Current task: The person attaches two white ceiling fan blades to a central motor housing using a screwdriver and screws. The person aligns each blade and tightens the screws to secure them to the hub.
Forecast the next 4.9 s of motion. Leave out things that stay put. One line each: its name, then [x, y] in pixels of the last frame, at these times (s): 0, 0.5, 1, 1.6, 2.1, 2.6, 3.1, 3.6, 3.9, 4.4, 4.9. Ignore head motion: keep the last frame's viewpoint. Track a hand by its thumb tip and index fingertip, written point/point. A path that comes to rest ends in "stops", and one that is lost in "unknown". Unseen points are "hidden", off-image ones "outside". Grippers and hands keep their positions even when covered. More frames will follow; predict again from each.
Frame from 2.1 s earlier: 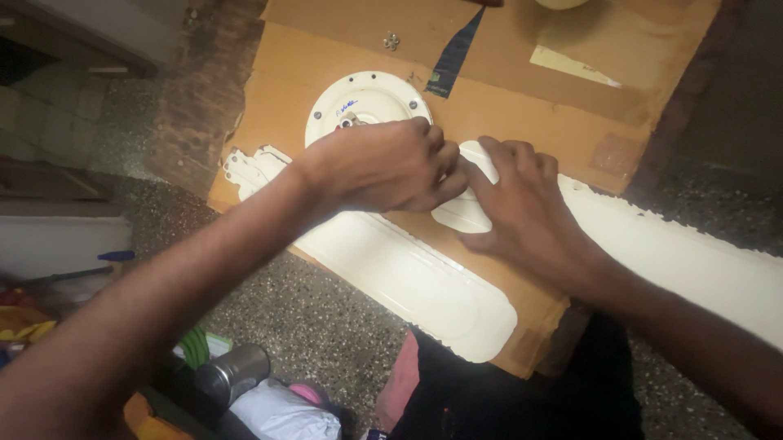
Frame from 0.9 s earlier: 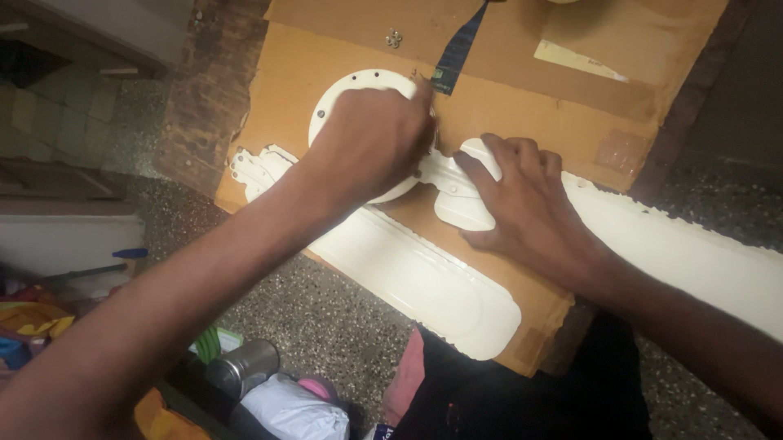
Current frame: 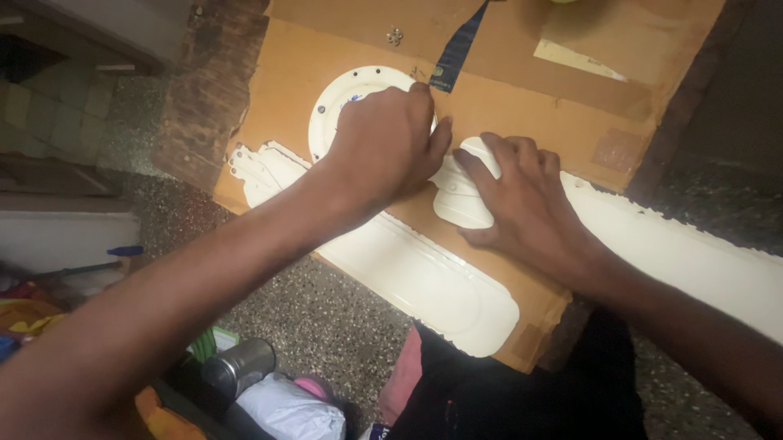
screwdriver: [428, 120] [422, 113] hidden hidden [424, 108] [431, 138] hidden hidden hidden hidden hidden
left hand: [446, 122]/[417, 114] [424, 169]/[437, 135] [441, 148]/[422, 131] [438, 153]/[444, 128] [440, 142]/[427, 120] [433, 156]/[440, 131] [438, 123]/[418, 120] [430, 164]/[425, 148] [444, 132]/[423, 124] [429, 163]/[424, 145] [424, 149]/[420, 120]
right hand: [465, 234]/[463, 153] [466, 234]/[464, 150] [466, 236]/[464, 154] [467, 235]/[467, 156] [468, 234]/[464, 154] [466, 232]/[463, 153] [465, 233]/[461, 153] [465, 229]/[463, 156] [462, 230]/[459, 153] [468, 229]/[458, 151] [460, 212]/[454, 129]

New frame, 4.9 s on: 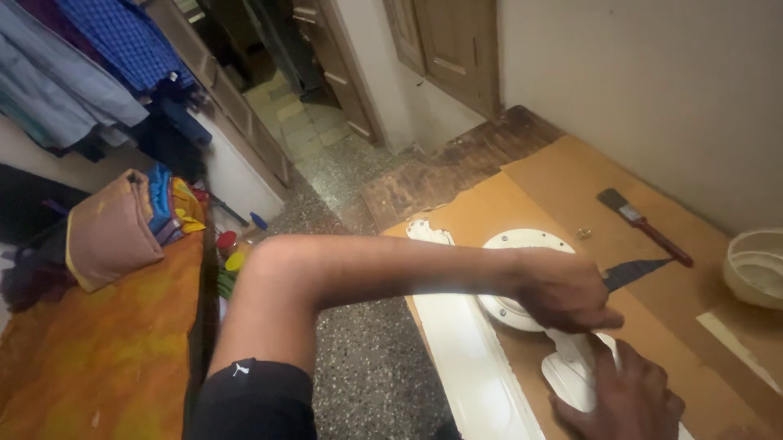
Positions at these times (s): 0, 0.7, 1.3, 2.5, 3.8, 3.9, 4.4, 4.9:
left hand: [581, 332]/[591, 312] [608, 315]/[597, 301] [601, 303]/[588, 294] [583, 315]/[590, 299] [600, 312]/[583, 292] [591, 326]/[601, 311] [598, 299]/[586, 297] [579, 327]/[584, 314]
right hand: [558, 401]/[595, 337] [562, 397]/[603, 328] [569, 392]/[604, 324] [573, 390]/[599, 325] [563, 399]/[605, 332] [564, 396]/[602, 328] [568, 390]/[607, 325] [568, 394]/[604, 334]

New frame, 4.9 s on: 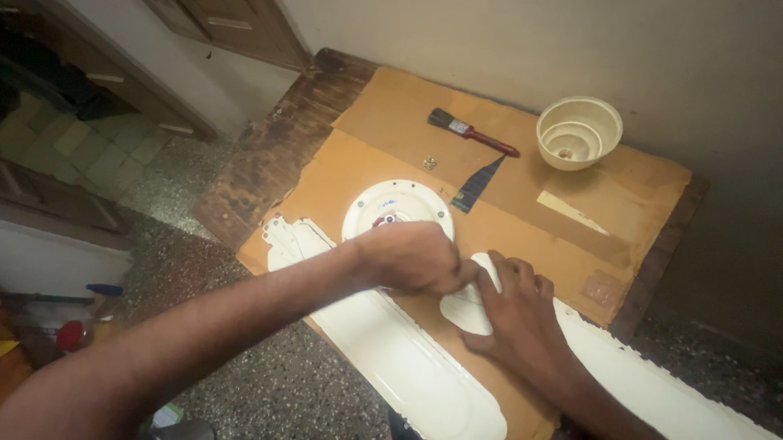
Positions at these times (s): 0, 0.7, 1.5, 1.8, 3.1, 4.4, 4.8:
left hand: [446, 274]/[447, 258] [445, 271]/[447, 256] [441, 271]/[441, 256] [444, 249]/[434, 249] [466, 235]/[436, 242] [475, 275]/[453, 241] [440, 288]/[443, 278]

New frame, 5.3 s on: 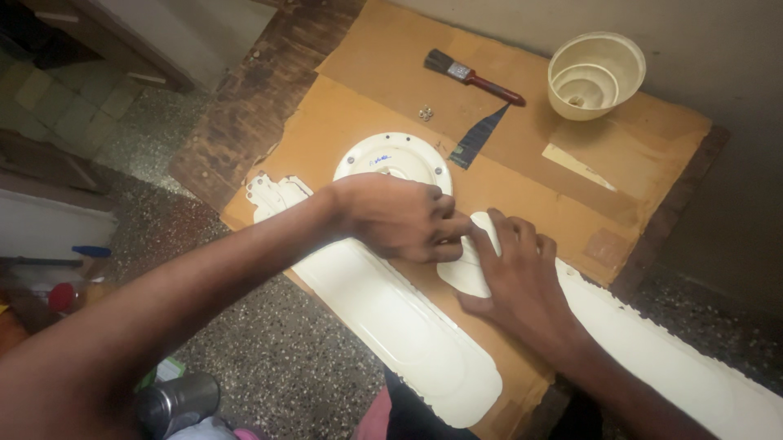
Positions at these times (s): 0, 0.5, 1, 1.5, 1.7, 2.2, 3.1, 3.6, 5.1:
left hand: [433, 253]/[434, 235] [435, 218]/[440, 198] [439, 219]/[454, 203] [446, 229]/[449, 216] [474, 203]/[449, 196] [449, 223]/[473, 213] [457, 206]/[437, 185] [450, 225]/[456, 207] [442, 214]/[438, 203]

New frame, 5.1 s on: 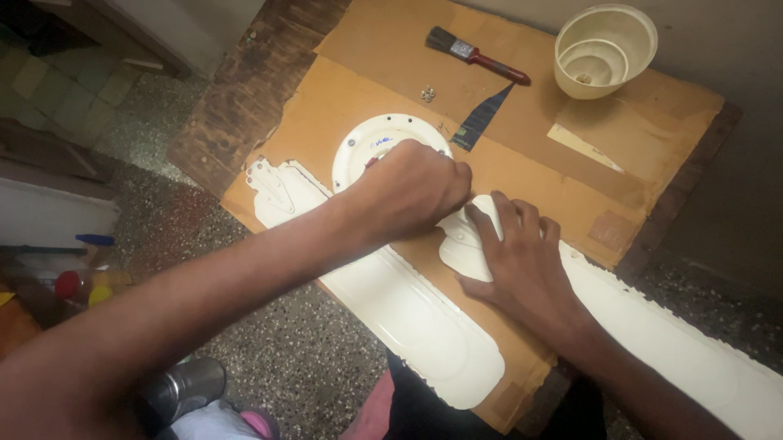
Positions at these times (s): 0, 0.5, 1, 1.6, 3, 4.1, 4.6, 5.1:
left hand: [441, 193]/[438, 181] [462, 200]/[447, 188] [438, 205]/[461, 192] [452, 207]/[472, 193] [458, 210]/[494, 185] [442, 201]/[475, 176] [447, 205]/[468, 172] [446, 190]/[454, 170]
right hand: [462, 279]/[477, 208] [462, 278]/[479, 207] [462, 277]/[479, 207] [464, 279]/[481, 211] [466, 277]/[484, 207] [465, 275]/[479, 204] [461, 275]/[475, 199] [507, 218]/[491, 187]

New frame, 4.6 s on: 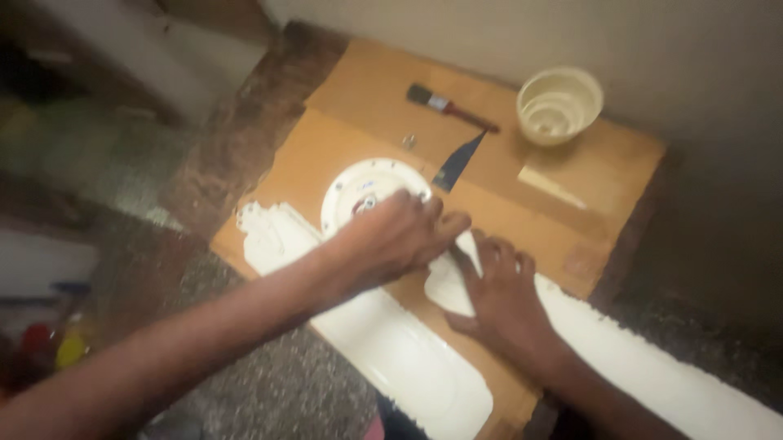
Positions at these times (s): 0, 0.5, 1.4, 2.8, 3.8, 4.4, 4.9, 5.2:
screwdriver: hidden hidden hidden [417, 189] [434, 193] [428, 196] [433, 197] [436, 198]
left hand: [428, 247]/[445, 217] [426, 233]/[432, 216] [417, 246]/[439, 214] [427, 247]/[449, 228] [450, 235]/[438, 191] [436, 226]/[420, 203] [436, 246]/[463, 224] [423, 228]/[432, 197]
right hand: [443, 313]/[453, 241] [485, 258]/[469, 229] [448, 294]/[457, 223] [450, 298]/[460, 227] [449, 301]/[453, 228] [446, 301]/[450, 230] [448, 303]/[457, 236] [444, 303]/[455, 236]

